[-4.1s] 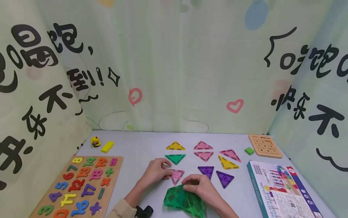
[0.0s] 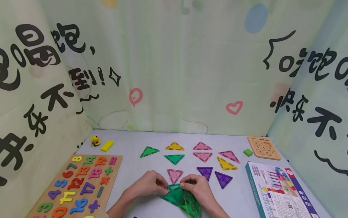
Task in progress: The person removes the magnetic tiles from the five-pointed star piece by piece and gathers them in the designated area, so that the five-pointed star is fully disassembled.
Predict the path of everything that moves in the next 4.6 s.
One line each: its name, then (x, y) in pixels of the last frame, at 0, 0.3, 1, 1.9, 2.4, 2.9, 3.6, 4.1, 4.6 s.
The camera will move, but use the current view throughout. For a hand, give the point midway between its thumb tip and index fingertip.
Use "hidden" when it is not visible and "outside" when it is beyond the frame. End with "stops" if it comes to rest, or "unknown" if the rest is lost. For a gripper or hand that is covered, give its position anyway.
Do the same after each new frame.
teal-green right-triangle magnetic tile: (172, 197) (174, 196) (172, 194) (163, 178) (153, 167) (153, 164) stops
teal-green equilateral magnetic tile: (174, 192) (174, 192) (174, 192) (174, 192) (174, 192) (174, 192) (174, 195) (174, 194) (157, 180)
left hand: (173, 189) (173, 192) (171, 190) (162, 177) (153, 164) (152, 160) (177, 187) (175, 187) (160, 177)
right hand: (185, 180) (185, 180) (182, 182) (182, 184) (181, 184) (181, 183) (182, 182) (186, 187) (187, 186)

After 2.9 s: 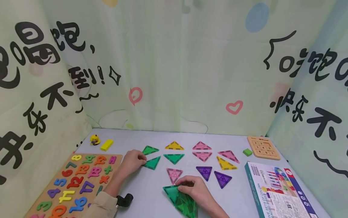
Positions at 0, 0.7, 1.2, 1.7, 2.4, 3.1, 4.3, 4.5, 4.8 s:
teal-green equilateral magnetic tile: (171, 192) (174, 195) (173, 194) (157, 180) stops
green right-triangle magnetic tile: hidden hidden hidden (182, 203) (182, 203) (180, 205) (140, 181) (130, 180) (129, 180)
left hand: (152, 159) (177, 186) (175, 187) (160, 176) (178, 189) (183, 194) (150, 171) (140, 170) (139, 169)

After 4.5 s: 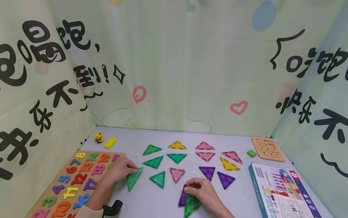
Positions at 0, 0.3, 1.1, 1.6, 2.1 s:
green right-triangle magnetic tile: (191, 205) (190, 205) (187, 199) (186, 196) (177, 195)
purple triangular magnetic tile: (183, 197) (183, 197) (183, 188) (183, 186) (188, 187)
left hand: (143, 169) (142, 168) (183, 198) (183, 198) (173, 196)
right hand: (188, 184) (189, 183) (191, 179) (193, 176) (196, 175)

